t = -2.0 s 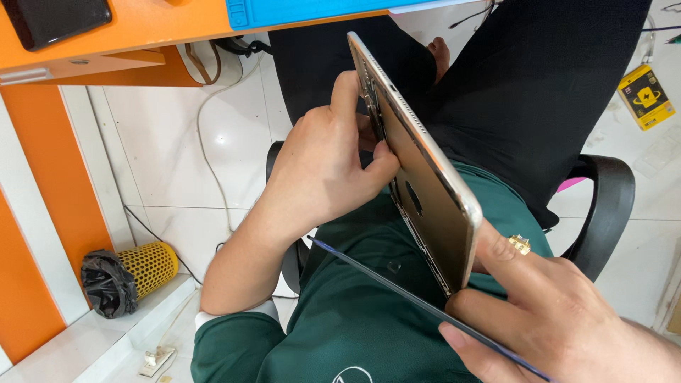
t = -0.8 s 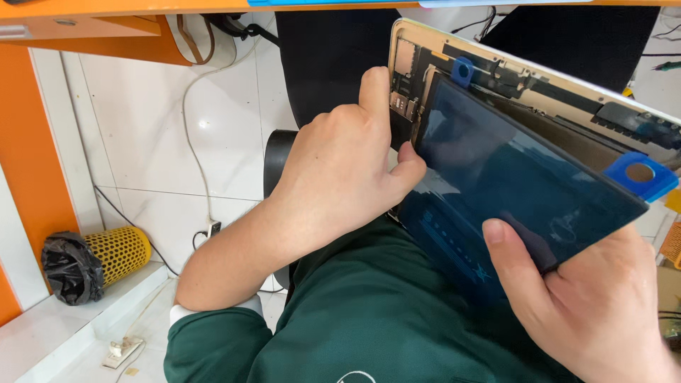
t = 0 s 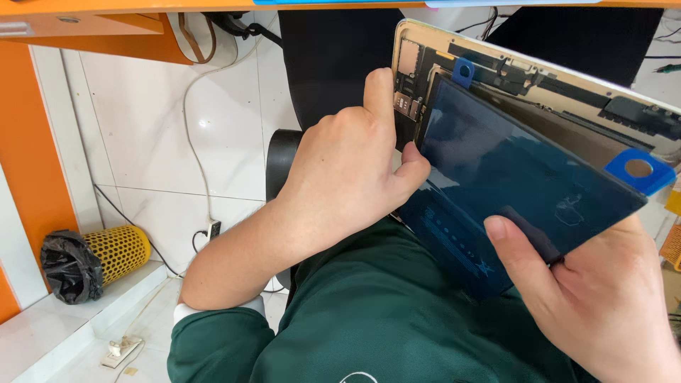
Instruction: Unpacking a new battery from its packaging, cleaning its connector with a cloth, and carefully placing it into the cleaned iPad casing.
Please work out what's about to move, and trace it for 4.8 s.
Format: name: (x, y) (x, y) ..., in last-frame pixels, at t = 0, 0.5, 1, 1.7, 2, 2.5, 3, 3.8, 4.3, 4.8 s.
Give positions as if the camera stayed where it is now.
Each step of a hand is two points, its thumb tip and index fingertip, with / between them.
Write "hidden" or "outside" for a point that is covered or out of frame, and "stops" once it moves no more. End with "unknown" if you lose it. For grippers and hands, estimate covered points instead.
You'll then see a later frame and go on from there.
dark battery with blue film and pull tabs: (513, 183) (507, 172) (507, 172) (516, 170) (507, 177) (503, 176) (504, 176) (503, 178) (502, 177) (497, 176)
left hand: (405, 158)/(383, 112) (404, 151)/(377, 109) (402, 147)/(374, 94) (409, 126)/(399, 4) (407, 137)/(396, 14) (401, 139)/(389, 20) stops
right hand: (498, 233)/(539, 265) (498, 215)/(549, 253) (503, 202)/(523, 219) (514, 199)/(536, 235) (503, 202)/(524, 222) (499, 200)/(516, 212) (500, 200)/(518, 216) (500, 204)/(518, 210) (498, 203)/(515, 210) (495, 202)/(512, 206)

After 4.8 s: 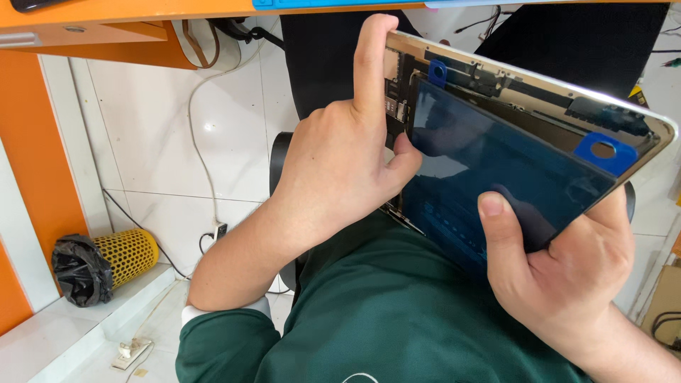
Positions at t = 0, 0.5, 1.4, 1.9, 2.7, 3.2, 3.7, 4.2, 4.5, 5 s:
gold iPad casing: (505, 157) (502, 153) (502, 153) (490, 150) (466, 146) stops
dark battery with blue film and pull tabs: (496, 179) (491, 176) (491, 177) (481, 178) (464, 178) (463, 177) (459, 178) stops
right hand: (495, 204)/(512, 208) (491, 200)/(505, 182) (493, 203)/(504, 191) (481, 202)/(497, 212) (472, 204)/(495, 210) (476, 204)/(492, 210) (471, 206)/(493, 213) (472, 207)/(488, 203) (474, 204)/(493, 210) (474, 193)/(478, 214)

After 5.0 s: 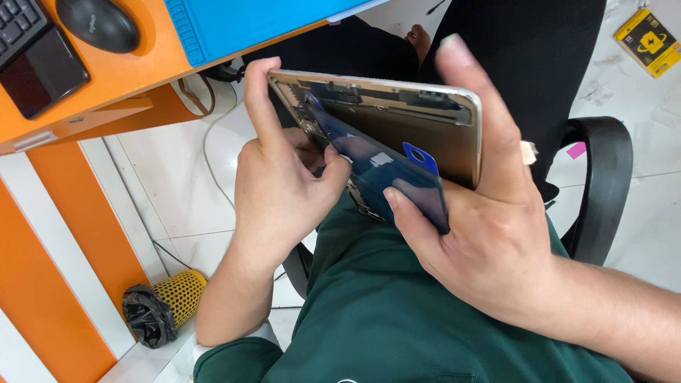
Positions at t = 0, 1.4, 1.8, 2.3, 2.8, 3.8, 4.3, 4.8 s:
gold iPad casing: (381, 147) (375, 143) (400, 135) (396, 136) (398, 139) (416, 134) (429, 78) (383, 49)
dark battery with blue film and pull tabs: (381, 176) (376, 169) (404, 159) (405, 149) (409, 152) (426, 150) (430, 92) (385, 64)
left hand: (328, 163)/(273, 67) (322, 159)/(275, 72) (335, 153)/(280, 60) (355, 151)/(271, 64) (349, 137)/(275, 59) (377, 119)/(290, 41) (339, 23)/outside outside
right hand: (393, 191)/(408, 208) (400, 179)/(408, 170) (429, 156)/(450, 156) (448, 158)/(504, 169) (473, 141)/(473, 124) (477, 123)/(479, 77) (525, 76)/(521, 34) (473, 99)/(482, 33)

